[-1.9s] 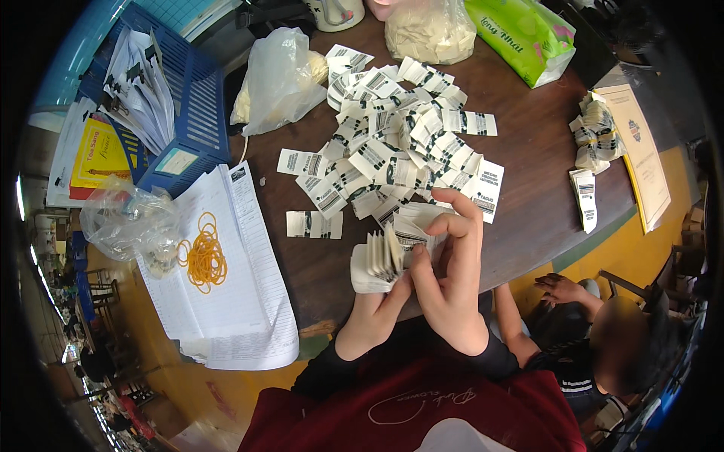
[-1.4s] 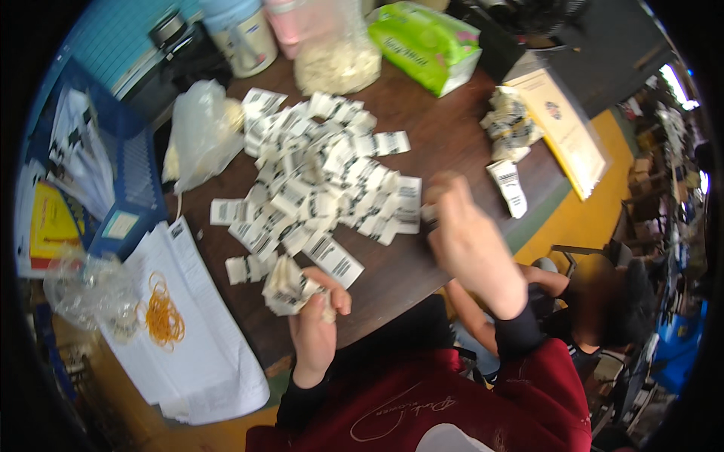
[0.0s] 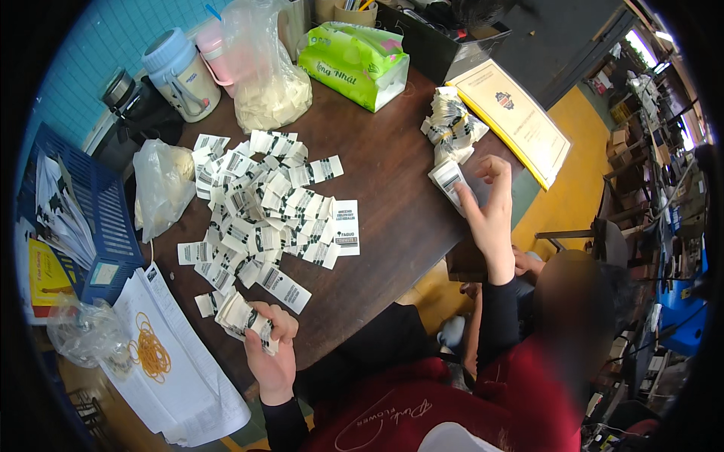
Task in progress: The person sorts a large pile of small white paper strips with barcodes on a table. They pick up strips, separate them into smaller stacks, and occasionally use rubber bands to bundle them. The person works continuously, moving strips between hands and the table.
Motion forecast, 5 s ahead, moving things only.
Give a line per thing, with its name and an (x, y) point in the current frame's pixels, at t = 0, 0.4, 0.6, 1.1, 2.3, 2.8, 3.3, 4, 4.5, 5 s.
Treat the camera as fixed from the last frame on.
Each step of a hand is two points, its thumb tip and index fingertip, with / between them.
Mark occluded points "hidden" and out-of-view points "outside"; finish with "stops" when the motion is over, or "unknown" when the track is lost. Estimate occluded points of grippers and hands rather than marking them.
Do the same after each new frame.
thick stack of white barcode strips: (246, 321) (251, 314) (239, 316) (246, 314) (263, 305) (271, 301) (273, 302) (274, 301) (276, 302) (280, 302)
left hand: (241, 328)/(271, 317) (235, 318)/(271, 294) (224, 320)/(261, 298) (256, 328)/(258, 281) (275, 319)/(267, 277) (282, 319)/(286, 284) (286, 321)/(282, 283) (290, 323)/(278, 284) (294, 322)/(284, 287) (301, 323)/(288, 287)
right hand: (460, 186)/(476, 163) (449, 197)/(458, 168) (441, 196)/(449, 170) (280, 323)/(270, 303) (281, 311)/(274, 296) (285, 312)/(276, 295) (287, 309)/(284, 299) (283, 313)/(280, 299) (285, 303)/(283, 296) (287, 311)/(288, 299)

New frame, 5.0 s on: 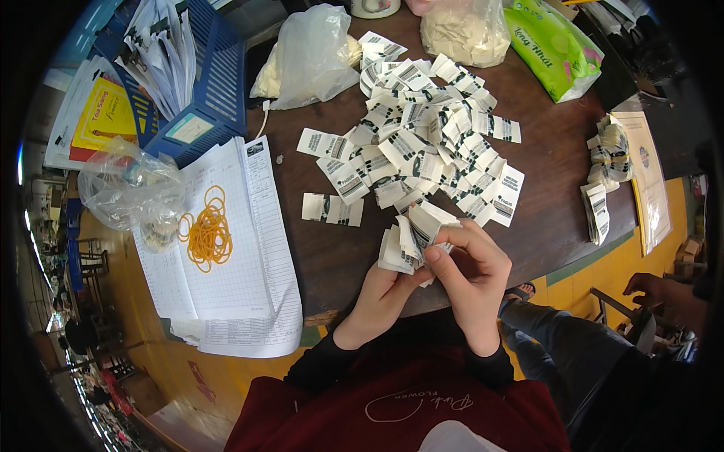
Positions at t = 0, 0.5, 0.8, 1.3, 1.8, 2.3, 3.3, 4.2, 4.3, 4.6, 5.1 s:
thick stack of white barcode strips: (413, 238) (412, 237) (410, 238) (408, 238) (423, 237) (394, 192) hidden (370, 270) stops
small stack of white barcode strips: (596, 211) (596, 211) (596, 211) (596, 211) hidden hidden hidden (590, 201) (585, 198) (575, 193) (570, 197)
left hand: (423, 269)/(418, 226) (414, 265)/(410, 219) (414, 266)/(409, 219) (398, 259)/(407, 216) (421, 267)/(419, 223) (400, 200)/(426, 190) (428, 250)/(445, 221) (363, 258)/(387, 255) (366, 263)/(384, 251) (370, 274)/(385, 249) (366, 269)/(380, 248)
right hand: (424, 253)/(432, 240) (423, 254)/(428, 238) (415, 257)/(424, 238) (414, 257)/(422, 236) (432, 247)/(437, 234) (438, 206)/(439, 185) (375, 249)/(363, 229) (587, 209)/(595, 203) (582, 210)/(592, 202) (567, 206)/(588, 186) (565, 210)/(580, 184)

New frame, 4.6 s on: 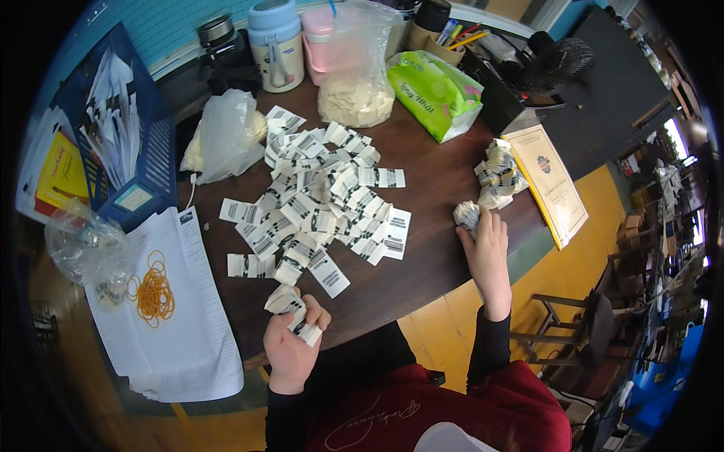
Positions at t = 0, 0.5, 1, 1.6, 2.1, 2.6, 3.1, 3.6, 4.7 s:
thick stack of white barcode strips: (293, 314) (291, 313) (299, 313) (291, 309) (293, 293) (322, 311) (290, 308) (288, 318) (167, 358)
small stack of white barcode strips: (467, 216) (462, 221) (448, 217) (288, 322) hidden hidden hidden hidden hidden
left hand: (289, 315)/(298, 294) (285, 312)/(295, 294) (285, 312)/(314, 285) (264, 309)/(296, 276) (290, 304)/(305, 271) (340, 344)/(336, 319) (293, 326)/(273, 304) (296, 326)/(279, 304) (168, 376)/(170, 347)
right hand: (463, 229)/(481, 207) (462, 233)/(472, 207) (457, 228)/(469, 195) (309, 320)/(304, 265) (309, 307)/(302, 286) (348, 332)/(310, 325) (305, 316)/(281, 290) (293, 331)/(249, 300) (173, 270)/(169, 268)

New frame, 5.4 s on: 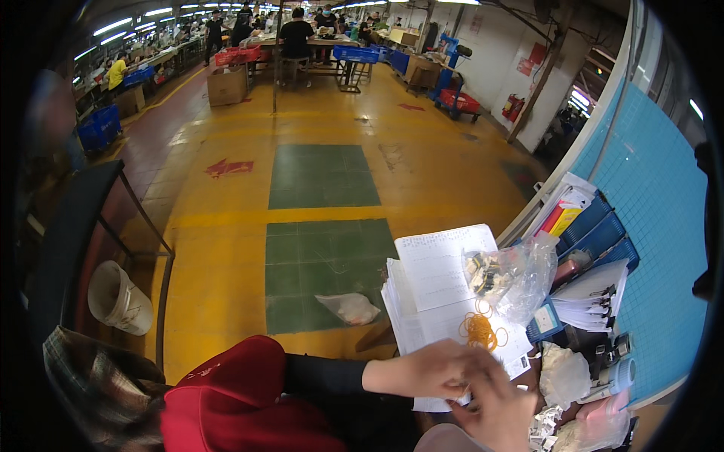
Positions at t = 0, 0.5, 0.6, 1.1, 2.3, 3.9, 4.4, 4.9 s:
thick stack of white barcode strips: (462, 394) (487, 336) (492, 352) (450, 431) (490, 404) hidden hidden hidden
yellow rubber band: (496, 378) (500, 408) (502, 403) hidden outside hidden hidden hidden
left hand: (466, 385)/(484, 364) (483, 343)/(493, 339) (491, 352)/(499, 352) (473, 451)/(479, 438) (501, 414)/(508, 409) (477, 450)/(484, 449) unknown
right hand: (468, 396)/(479, 366) (485, 441)/(489, 438) outside outside/(505, 444) outside unknown

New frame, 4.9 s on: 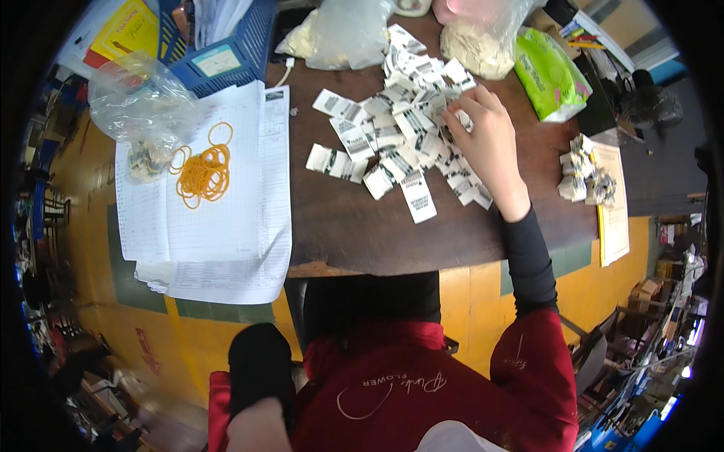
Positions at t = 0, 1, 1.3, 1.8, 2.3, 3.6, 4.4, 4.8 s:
thin bunch of white barcode strips: (462, 119) (357, 195) (354, 192) (369, 183) (375, 196) (388, 213) (370, 202) (377, 206)
right hand: (451, 113)/(458, 109) (464, 135)/(472, 125) (494, 131)/(496, 141) (457, 141)/(438, 144) (392, 196)/(391, 205) (406, 248)/(369, 202) (392, 239)/(388, 227) (408, 230)/(399, 228)

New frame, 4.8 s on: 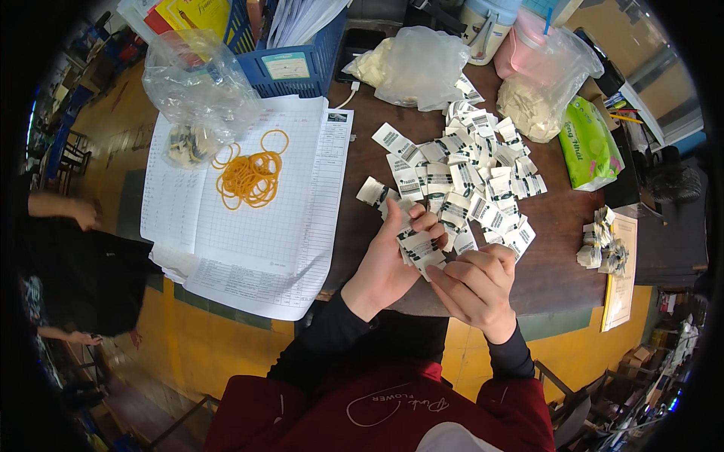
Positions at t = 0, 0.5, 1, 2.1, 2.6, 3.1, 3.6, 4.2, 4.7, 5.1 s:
thin bunch of white barcode strips: (419, 249) (413, 251) (418, 251) (361, 217) (378, 231) (391, 229) (397, 243) (425, 277) (438, 273) (430, 278)
left hand: (386, 194)/(417, 215) (387, 193)/(424, 208) (405, 201)/(433, 206) (366, 173)/(361, 189) (373, 196)/(377, 203) (382, 182)/(396, 193) (388, 190)/(410, 205) (402, 218)/(424, 246) (417, 214)/(430, 249) (411, 217)/(426, 252)
right hand: (441, 276)/(436, 273) (497, 246)/(508, 243) (431, 283)/(426, 264) (474, 300)/(490, 293) (492, 274)/(483, 264) (491, 269)/(483, 258) (551, 323)/(550, 315) (437, 296)/(436, 295) (445, 289)/(440, 300) (437, 297)/(435, 307)

